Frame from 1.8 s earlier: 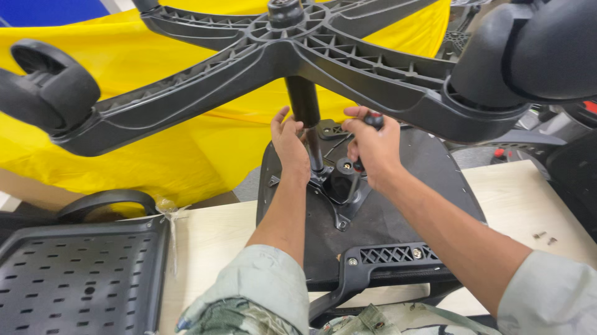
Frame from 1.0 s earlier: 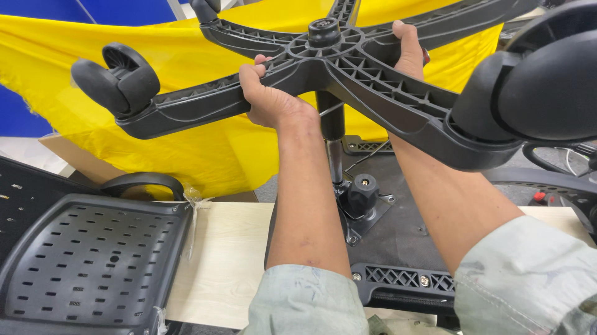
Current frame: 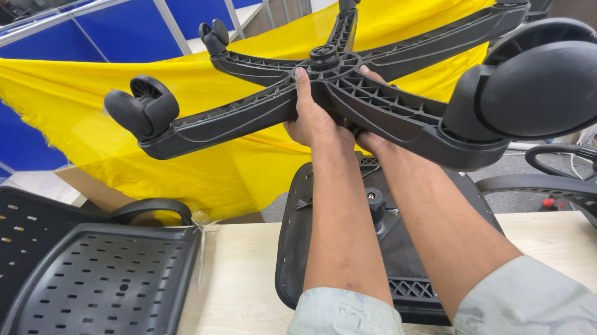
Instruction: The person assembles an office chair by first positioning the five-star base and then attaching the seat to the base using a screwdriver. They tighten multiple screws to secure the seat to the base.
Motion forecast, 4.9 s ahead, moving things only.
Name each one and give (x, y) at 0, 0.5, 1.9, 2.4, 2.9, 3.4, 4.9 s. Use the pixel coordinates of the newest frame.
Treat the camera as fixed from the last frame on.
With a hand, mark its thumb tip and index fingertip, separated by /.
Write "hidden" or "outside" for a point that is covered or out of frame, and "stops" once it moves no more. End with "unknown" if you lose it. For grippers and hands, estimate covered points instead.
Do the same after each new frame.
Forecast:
black five-star chair base with casters and gas lift: (325, 72) (334, 66) (238, 87) (197, 98) (166, 113) (171, 144) (199, 175)
screwdriver with red and black handle: (355, 130) (353, 123) (251, 150) (216, 163) (206, 159) (218, 175) (220, 218)
left hand: (301, 69)/(291, 81) (284, 62)/(304, 67) (116, 96)/(151, 77) (61, 119)/(99, 95) (33, 144)/(79, 121) (47, 179)/(88, 159) (112, 189)/(144, 176)
right hand: (366, 69)/(349, 69) (377, 71)/(369, 71) (261, 87)/(255, 90) (211, 99)/(206, 104) (212, 144)/(209, 151) (219, 161)/(215, 162) (219, 205)/(226, 199)

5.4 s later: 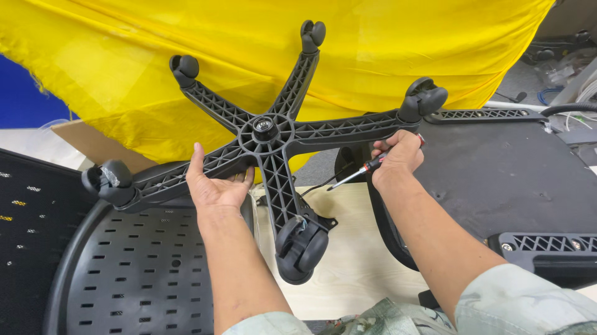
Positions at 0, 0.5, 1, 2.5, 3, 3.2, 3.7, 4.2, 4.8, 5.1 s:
black five-star chair base with casters and gas lift: (265, 134) (267, 137) (262, 139) (233, 157) (237, 154) (229, 160) stops
screwdriver with red and black handle: (370, 166) (381, 170) (389, 183) (379, 206) (391, 207) (400, 213) (524, 175) (526, 200) (519, 205) (523, 212)
left hand: (196, 144)/(219, 147) (201, 142)/(219, 149) (260, 170)/(263, 177) (203, 149)/(199, 163) (260, 160)/(252, 171) (258, 154)/(262, 166) (337, 226)/(321, 223) (417, 210)/(368, 175) (421, 242)/(371, 193) (411, 240)/(358, 197)
right hand: (393, 139)/(395, 139) (403, 119)/(403, 127) (386, 134)/(404, 130) (362, 178)/(372, 167) (368, 191)/(370, 181) (378, 192)/(381, 206) (522, 149)/(528, 160) (538, 198)/(535, 193) (532, 203)/(531, 203) (534, 208)/(529, 206)

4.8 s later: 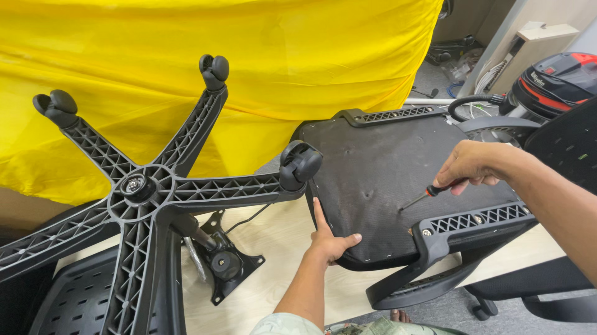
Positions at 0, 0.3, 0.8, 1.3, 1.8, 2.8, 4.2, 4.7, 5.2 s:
screwdriver with red and black handle: (434, 190) (438, 195) (468, 188) (471, 205) (471, 203) (472, 205) (440, 202) stops
left hand: (359, 239)/(310, 200) (350, 238)/(299, 205) (351, 238)/(317, 207) (459, 261)/(418, 219) (461, 261)/(417, 220) (439, 235)/(420, 219) (453, 240)/(413, 219) (450, 240)/(413, 219) (457, 241)/(411, 217)
right hand: (442, 186)/(443, 186) (445, 190)/(443, 189) (476, 186)/(467, 184) (480, 202)/(470, 198) (477, 197)/(468, 195) (474, 196)/(475, 204) (446, 198)/(437, 195) (451, 200)/(437, 192) (445, 198)/(442, 195)

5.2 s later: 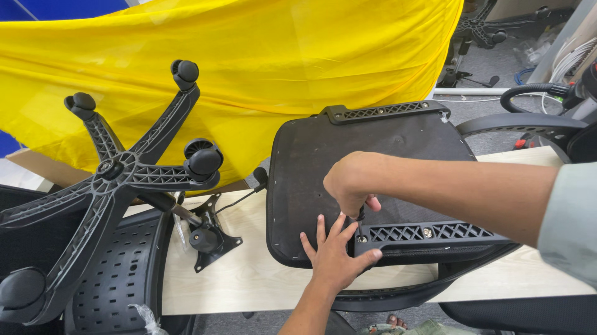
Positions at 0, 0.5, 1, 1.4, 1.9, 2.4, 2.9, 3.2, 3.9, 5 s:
screwdriver with red and black handle: (360, 212) (350, 210) (357, 212) (356, 220) (360, 208) (363, 215) (361, 215) (360, 216) (359, 222) (354, 195)
left hand: (384, 257)/(357, 224) (378, 287)/(359, 223) (382, 251)/(362, 225) (368, 239)/(370, 232) (385, 263)/(358, 223) (377, 279)/(359, 224) (369, 278)/(359, 225) (368, 277)/(357, 226) (380, 236)/(376, 230) (368, 230)/(368, 232)
right hand: (363, 210)/(365, 206) (354, 208)/(362, 213) (364, 215)/(360, 205) (365, 214)/(353, 205) (359, 208)/(366, 205) (369, 217)/(374, 204) (371, 222)/(372, 211) (372, 222)/(368, 210) (375, 218)/(368, 205) (331, 175)/(338, 199)

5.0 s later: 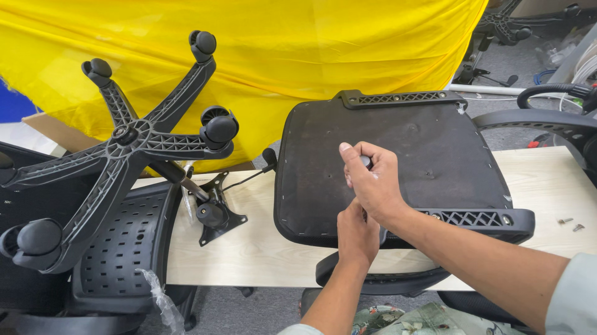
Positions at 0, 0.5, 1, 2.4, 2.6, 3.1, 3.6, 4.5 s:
screwdriver with red and black handle: (365, 169) (372, 182) (378, 177) (376, 177) (378, 174) (381, 175) (385, 171) (384, 185)
left hand: (374, 209)/(374, 212) (381, 243)/(364, 196) (380, 243)/(365, 197) (380, 233)/(366, 200) (375, 240)/(366, 202) (374, 243)/(367, 203) (391, 231)/(372, 197) (394, 189)/(386, 182)
right hand: (342, 149)/(348, 173) (357, 157)/(360, 183) (360, 162)/(365, 187) (382, 161)/(372, 182) (383, 154)/(377, 177) (379, 155)/(379, 179) (378, 152)/(387, 174) (379, 174)/(391, 180)

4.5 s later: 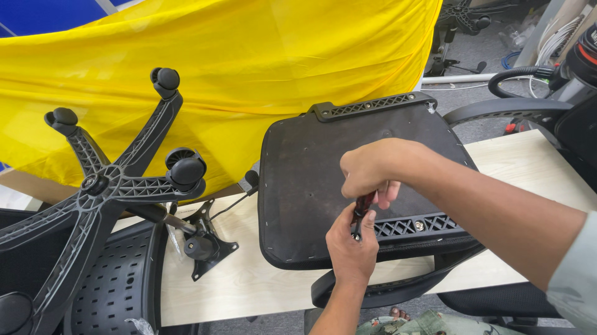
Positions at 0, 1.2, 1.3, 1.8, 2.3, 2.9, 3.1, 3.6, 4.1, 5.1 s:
screwdriver with red and black handle: (362, 207) (349, 208) (348, 209) (351, 210) (349, 211) (351, 221) (351, 222) (348, 205) (339, 219) (347, 215)
left hand: (373, 210)/(365, 202) (378, 253)/(350, 221) (378, 253)/(349, 220) (378, 256)/(357, 226) (377, 257)/(357, 230) (371, 250)/(360, 239) (357, 241)/(358, 238) (358, 239)/(359, 233) (361, 248)/(356, 237) (364, 250)/(356, 233)
right hand: (355, 197)/(369, 200) (352, 211)/(352, 205) (353, 215)/(352, 205) (358, 211)/(362, 205) (352, 209)/(359, 207) (354, 217)/(344, 206) (352, 221)/(353, 213) (344, 203)/(357, 193) (337, 219)/(345, 210) (361, 207)/(357, 201)

